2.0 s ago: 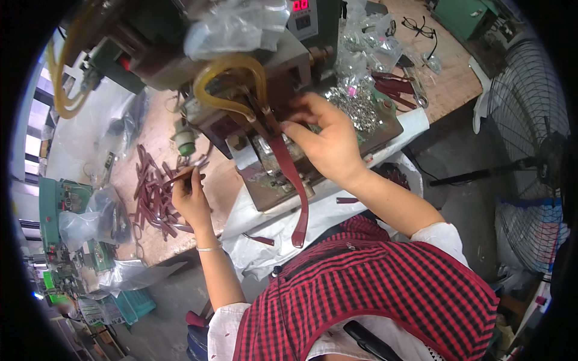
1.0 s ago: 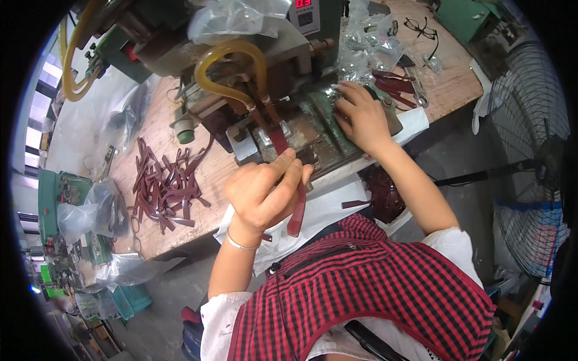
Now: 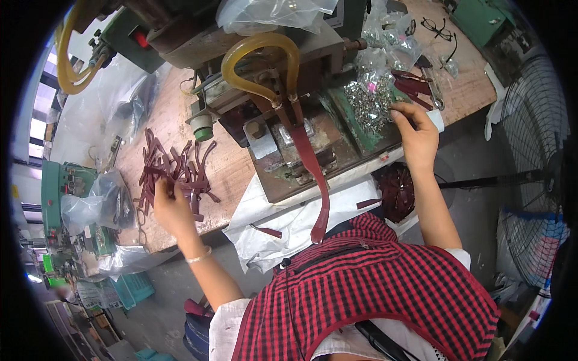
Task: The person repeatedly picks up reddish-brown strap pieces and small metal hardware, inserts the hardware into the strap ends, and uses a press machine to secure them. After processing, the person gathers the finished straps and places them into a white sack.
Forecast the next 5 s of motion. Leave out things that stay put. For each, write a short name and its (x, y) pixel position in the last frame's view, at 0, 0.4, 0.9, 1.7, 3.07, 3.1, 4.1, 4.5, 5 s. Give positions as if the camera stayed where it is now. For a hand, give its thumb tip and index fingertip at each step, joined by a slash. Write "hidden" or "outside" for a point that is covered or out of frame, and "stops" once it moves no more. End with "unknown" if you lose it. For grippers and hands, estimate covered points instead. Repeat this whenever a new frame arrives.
reddish-brown strap piece: (161, 175) (184, 173) (306, 185) (337, 200) stops
reddish-brown strap piece: hidden hidden hidden hidden (247, 186) (269, 189) (313, 175) stops
left hand: (177, 186)/(171, 181) (198, 168)/(197, 167) (313, 177)/(314, 170) (209, 216)/(208, 210) (263, 181)/(249, 167) (294, 188)/(283, 173) (167, 146)/(165, 141) (212, 151)/(210, 151) (204, 158)/(206, 160)
right hand: (392, 114)/(390, 106) (302, 116)/(305, 98) (330, 119)/(321, 97) (373, 92)/(374, 88) (296, 128)/(300, 89) (298, 131)/(302, 89) (372, 101)/(372, 95) (404, 115)/(403, 109) (299, 118)/(300, 101)

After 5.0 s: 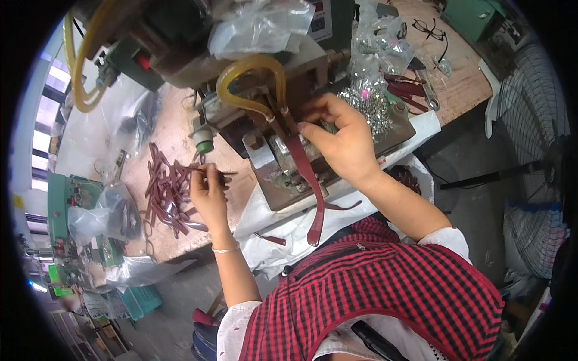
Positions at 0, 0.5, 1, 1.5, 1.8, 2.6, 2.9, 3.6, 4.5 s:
reddish-brown strap piece: (210, 171) (308, 188) (315, 185) (329, 175) (329, 175) hidden hidden hidden hidden
reddish-brown strap piece: hidden hidden hidden hidden hidden (199, 172) (316, 193) (320, 184) (334, 213)
left hand: (211, 166)/(214, 167) (317, 180)/(312, 176) (325, 173)/(320, 172) (169, 207)/(167, 202) (199, 196)/(200, 185) (199, 174)/(201, 172) (298, 181)/(304, 176) (299, 177)/(305, 167) (216, 174)/(210, 177)
right hand: (301, 126)/(302, 110) (314, 143)/(305, 112) (354, 101)/(356, 96) (387, 100)/(387, 98) (366, 101)/(366, 96) (291, 130)/(293, 102) (358, 120)/(360, 103) (354, 105)/(356, 95) (390, 120)/(390, 114)

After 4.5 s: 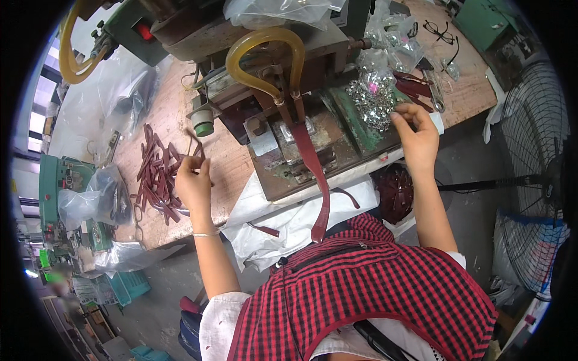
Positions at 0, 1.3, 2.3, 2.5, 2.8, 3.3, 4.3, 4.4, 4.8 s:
reddish-brown strap piece: (196, 150) (314, 179) (316, 174) (316, 174) (316, 174) hidden hidden hidden hidden
reddish-brown strap piece: hidden hidden (176, 159) (185, 150) (184, 156) (309, 179) (314, 172) stops
left hand: (208, 162)/(202, 165) (318, 169)/(316, 168) (190, 165)/(192, 159) (193, 151)/(191, 148) (198, 154)/(199, 154) (319, 172)/(319, 167) (194, 168)/(192, 164) (205, 170)/(201, 169) (201, 173)/(200, 173)
right hand: (393, 116)/(393, 109) (366, 107)/(369, 98) (396, 108)/(395, 102) (378, 115)/(374, 106) (304, 117)/(306, 96) (334, 117)/(328, 94) (360, 81)/(352, 79) (360, 83)/(357, 80) (376, 121)/(370, 112)

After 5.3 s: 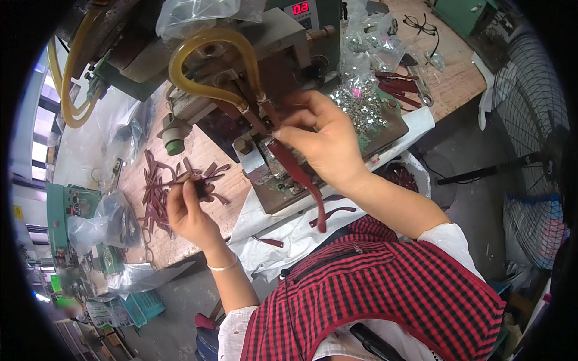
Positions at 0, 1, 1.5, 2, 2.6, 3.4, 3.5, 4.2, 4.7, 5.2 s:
reddish-brown strap piece: (185, 181) (302, 183) (302, 183) (302, 183) (302, 183) hidden hidden hidden hidden hidden
reddish-brown strap piece: hidden hidden hidden hidden (186, 172) (301, 184) (302, 185) stops
left hand: (186, 184)/(190, 180) (267, 214)/(269, 212) (202, 187)/(200, 183) (204, 187)/(205, 183) (191, 176)/(189, 169) (316, 189)/(318, 174) (315, 188)/(316, 175) (175, 213)/(170, 205) (212, 186)/(210, 183) (208, 179)/(206, 174)
right hand: (278, 133)/(281, 105) (355, 114)/(362, 95) (350, 102)/(355, 96) (319, 117)/(314, 100) (285, 147)/(277, 104) (359, 102)/(359, 98) (364, 91)/(364, 87) (375, 105)/(374, 101) (383, 121)/(383, 112) (292, 126)/(291, 115)

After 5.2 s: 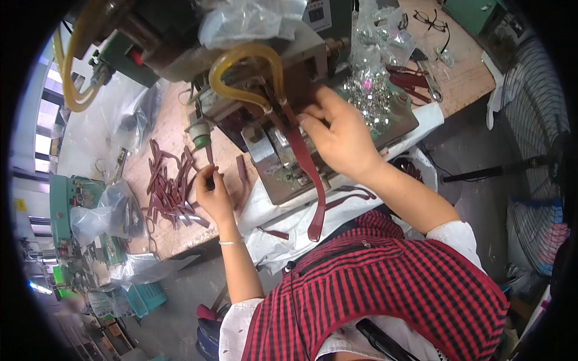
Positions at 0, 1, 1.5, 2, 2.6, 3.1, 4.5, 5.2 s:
reddish-brown strap piece: (210, 161) (221, 185) (314, 180) (315, 175) (315, 175) (315, 175) hidden hidden
reddish-brown strap piece: hidden hidden hidden hidden (177, 193) (213, 182) (314, 177) (314, 177)
left hand: (215, 172)/(213, 167) (231, 189)/(220, 188) (321, 162)/(320, 162) (187, 193)/(177, 187) (192, 193)/(185, 199) (221, 176)/(225, 177) (176, 194)/(174, 188) (193, 160)/(187, 149)
right hand: (303, 119)/(302, 108) (371, 107)/(379, 101) (377, 102)/(378, 97) (376, 95)/(380, 91) (390, 109)/(390, 102) (304, 123)/(304, 101) (384, 94)/(384, 90) (360, 115)/(357, 104)

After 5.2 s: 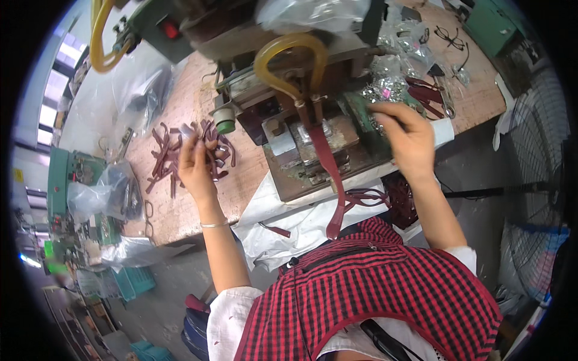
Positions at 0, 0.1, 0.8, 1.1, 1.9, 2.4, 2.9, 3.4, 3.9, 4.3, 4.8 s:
reddish-brown strap piece: (195, 137) (214, 145) (330, 180) (327, 177) (329, 174) (329, 174) (329, 174) hidden hidden hidden hidden
reddish-brown strap piece: hidden hidden hidden hidden (195, 168) (200, 147) (242, 174) (327, 179) (329, 172) stops
left hand: (201, 145)/(196, 134) (213, 150)/(211, 139) (336, 175)/(335, 168) (337, 168)/(338, 165) (203, 184)/(204, 171) (205, 156)/(203, 149) (254, 178)/(245, 169) (335, 169)/(332, 167) (210, 202)/(208, 195) (220, 153)/(217, 148) (217, 158)/(218, 158)
right hand: (377, 118)/(374, 107) (340, 114)/(338, 100) (360, 112)/(361, 95) (378, 118)/(379, 106) (371, 97)/(371, 92) (352, 116)/(348, 103) (320, 126)/(320, 92) (383, 115)/(386, 107) (390, 110)/(390, 104) (397, 117)/(397, 109) (324, 117)/(324, 103)

